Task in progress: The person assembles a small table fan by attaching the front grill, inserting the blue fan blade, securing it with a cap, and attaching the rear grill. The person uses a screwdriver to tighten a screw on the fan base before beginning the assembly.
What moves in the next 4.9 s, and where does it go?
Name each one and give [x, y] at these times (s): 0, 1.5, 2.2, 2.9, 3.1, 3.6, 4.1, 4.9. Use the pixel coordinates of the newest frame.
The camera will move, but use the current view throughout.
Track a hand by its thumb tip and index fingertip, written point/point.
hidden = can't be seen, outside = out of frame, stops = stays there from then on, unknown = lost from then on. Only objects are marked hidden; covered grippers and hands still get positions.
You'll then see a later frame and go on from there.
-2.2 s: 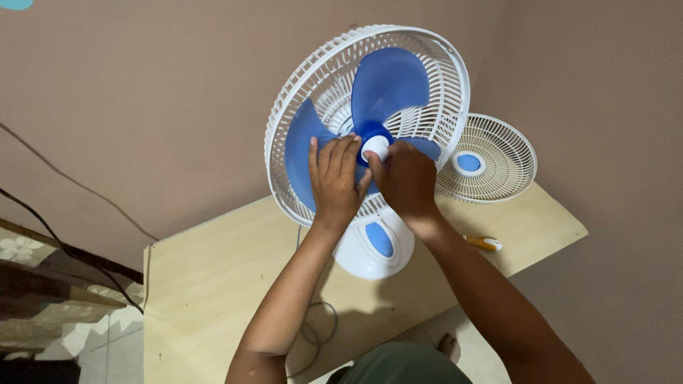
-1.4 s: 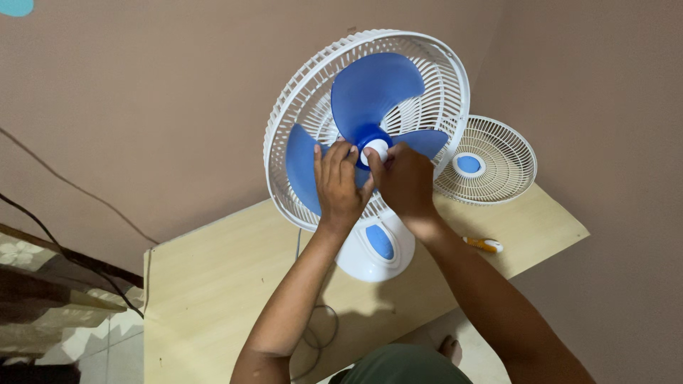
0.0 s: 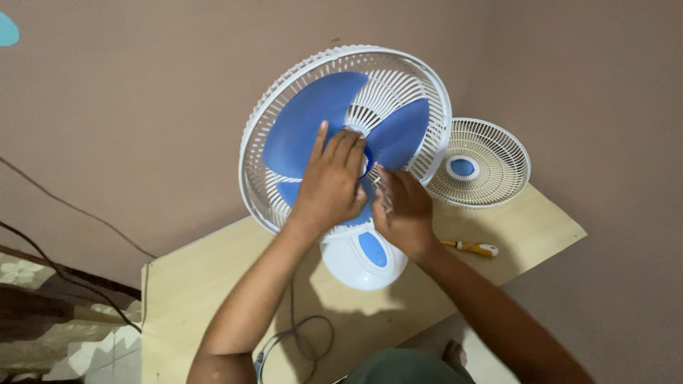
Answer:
white table fan: [352, 176] [367, 185] stops
white front grill with light blue center: [473, 164] [490, 169] [554, 197] [432, 213] [428, 256] [420, 270] [397, 211] [379, 180]
blue fan blade: [344, 139] [353, 149] stops
left hand: [357, 187]/[362, 138] [406, 248]/[379, 230] [464, 275]/[418, 232] [361, 297]/[329, 269] [342, 317]/[301, 274] [364, 310]/[316, 273] [326, 245]/[253, 227] [314, 206]/[227, 190]
right hand: [379, 194]/[381, 167] [514, 196]/[510, 190] [678, 206]/[655, 203] [542, 205]/[522, 194] [539, 208]/[518, 216] [508, 194]/[480, 178] [488, 173]/[469, 122] [464, 150]/[454, 101]

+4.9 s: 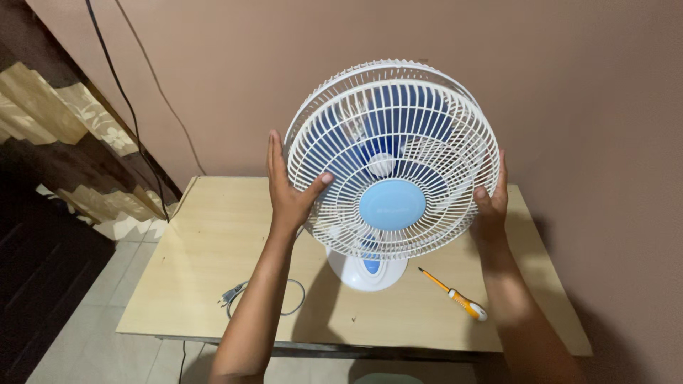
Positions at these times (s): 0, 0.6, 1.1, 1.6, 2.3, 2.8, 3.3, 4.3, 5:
white front grill with light blue center: [393, 179] [390, 166] stops
left hand: [331, 176]/[274, 134] [335, 153]/[282, 111] [331, 149]/[288, 111] [327, 149]/[277, 109] [326, 149]/[298, 117] [338, 149]/[309, 90] [392, 125]/[378, 48] [389, 128]/[374, 69] [396, 129]/[377, 67]
right hand: [480, 188]/[497, 149] [470, 180]/[477, 152] [466, 180]/[477, 149] [464, 177]/[485, 143] [463, 176]/[472, 155] [463, 175]/[472, 156] [462, 174]/[471, 156] [463, 153]/[503, 110] [425, 134]/[465, 100]

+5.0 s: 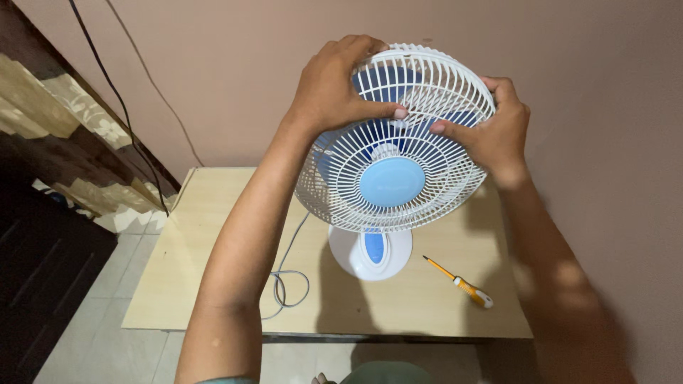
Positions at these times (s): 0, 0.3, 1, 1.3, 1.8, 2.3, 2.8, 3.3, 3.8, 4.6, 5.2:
white table fan: [388, 165] [389, 165] [388, 166] [390, 165] [391, 165] [388, 163] [390, 157] [388, 163] [354, 165] [364, 165] [372, 165]
white front grill with light blue center: [394, 156] [396, 156] [397, 158] [400, 158] [402, 156] [401, 155] [410, 147] [401, 156] [345, 161] [349, 163] [368, 159]
left hand: [401, 118]/[381, 51] [363, 134]/[324, 61] [351, 144]/[317, 83] [350, 149]/[308, 82] [267, 160]/[294, 128] [297, 185]/[286, 131] [336, 182]/[297, 133] [315, 167]/[296, 130] [260, 154]/[277, 141] [252, 166]/[262, 148] [259, 190]/[275, 170]
right hand: [431, 123]/[473, 86] [436, 125]/[480, 89] [444, 135]/[485, 97] [445, 132]/[490, 95] [488, 151]/[491, 124] [493, 156]/[480, 122] [494, 145]/[482, 113] [482, 167]/[489, 139] [429, 208]/[448, 167] [449, 197]/[456, 148] [475, 183]/[455, 150]

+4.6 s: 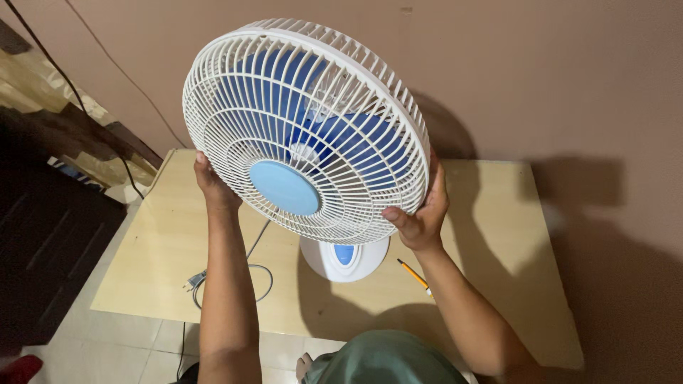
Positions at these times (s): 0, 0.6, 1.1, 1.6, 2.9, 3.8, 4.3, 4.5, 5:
white table fan: [315, 158] [331, 155] [338, 149] [337, 146] [347, 139] stops
white front grill with light blue center: [296, 156] [331, 145] [350, 136] [350, 134] [360, 124] [363, 128] [362, 138] [360, 135] [358, 134]
left hand: [199, 154]/[218, 131] [211, 179]/[238, 155] [238, 198]/[240, 162] [230, 193]/[241, 158] [240, 183]/[262, 153] [260, 191]/[282, 159] [271, 197]/[293, 168] [300, 195]/[319, 173] [304, 196]/[323, 175]
right hand: [388, 211]/[420, 142] [441, 187]/[432, 139] [482, 153]/[444, 117] [478, 146]/[448, 109] [476, 157]/[447, 116] [462, 171]/[435, 132] [451, 179]/[430, 148] [434, 181]/[415, 152] [426, 182]/[405, 156]

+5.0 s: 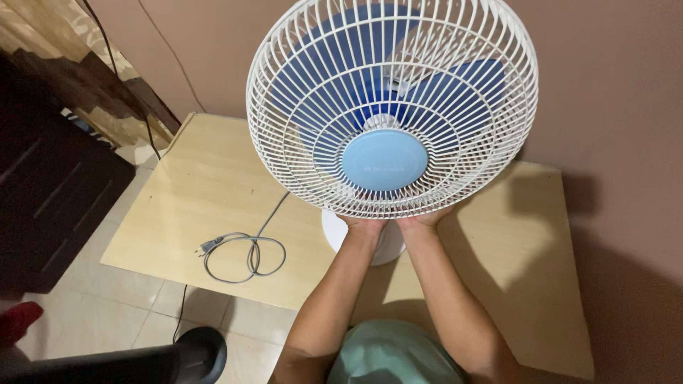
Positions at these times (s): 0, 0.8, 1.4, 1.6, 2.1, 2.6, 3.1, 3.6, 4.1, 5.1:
white table fan: [385, 130] [390, 127] [390, 135] [384, 134] [382, 133] [379, 128] [378, 129] [383, 133] [387, 137] [344, 157]
white front grill with light blue center: [388, 124] [394, 118] [397, 137] [389, 133] [390, 125] [386, 121] [380, 121] [361, 142] stops
orange and white screwdriver: [458, 294] [458, 294] [458, 294] [458, 294] [458, 294] [458, 294] [458, 294] [458, 294] [430, 304] outside
orange screwdriver shaft: [432, 268] [432, 268] [432, 268] [432, 268] [432, 268] [432, 268] [432, 268] [432, 268] [416, 279] outside
left hand: [332, 182]/[353, 162] [306, 150]/[269, 101] [299, 193]/[256, 131] [310, 215]/[286, 169] [391, 229]/[367, 197] [384, 228]/[366, 195] [384, 231]/[365, 192] [381, 245]/[352, 201] [363, 264]/[338, 231] [352, 320]/[371, 316]
right hand: [461, 180]/[441, 151] [498, 140]/[519, 64] [491, 156]/[510, 88] [482, 154]/[506, 86] [486, 143]/[504, 76] [485, 146]/[505, 80] [477, 155]/[503, 83] [450, 248]/[465, 215] [430, 281]/[430, 277] [365, 333]/[354, 313]

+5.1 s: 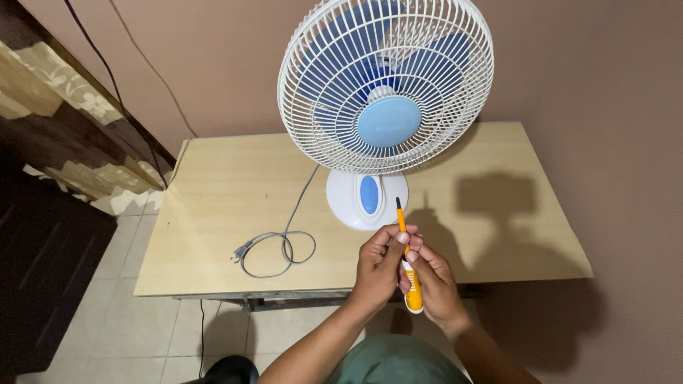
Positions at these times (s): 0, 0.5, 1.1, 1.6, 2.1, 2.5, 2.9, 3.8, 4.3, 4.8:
orange and white screwdriver: [411, 283] [411, 287] [408, 242] [417, 251] [462, 230] [466, 229] [440, 240] [419, 252] [418, 252] [422, 240]
orange screwdriver shaft: [401, 221] [403, 218] [393, 180] [363, 157] [422, 215] [417, 228] [405, 218] [397, 225] [395, 221] [403, 218]
left hand: [403, 235]/[415, 232] [406, 231]/[415, 227] [399, 194]/[406, 190] [366, 171]/[373, 160] [399, 226]/[404, 218] [396, 234]/[403, 229] [391, 204]/[394, 186] [398, 197]/[400, 217] [405, 203]/[404, 224] [412, 199]/[411, 203]
right hand: [411, 253]/[397, 243] [412, 244]/[391, 251] [402, 213]/[390, 203] [400, 238]/[393, 221] [444, 218]/[440, 196] [439, 244]/[429, 227] [421, 253]/[409, 240] [399, 264]/[403, 243] [399, 262]/[404, 241] [408, 248]/[414, 229]

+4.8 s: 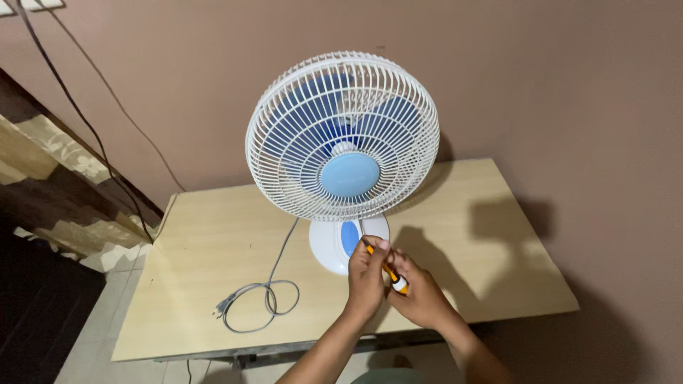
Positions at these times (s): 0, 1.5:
orange and white screwdriver: [397, 282] [403, 254]
orange screwdriver shaft: [379, 260] [397, 230]
left hand: [385, 242]/[385, 246] [369, 288]/[354, 269]
right hand: [388, 289]/[392, 270] [423, 258]/[431, 246]

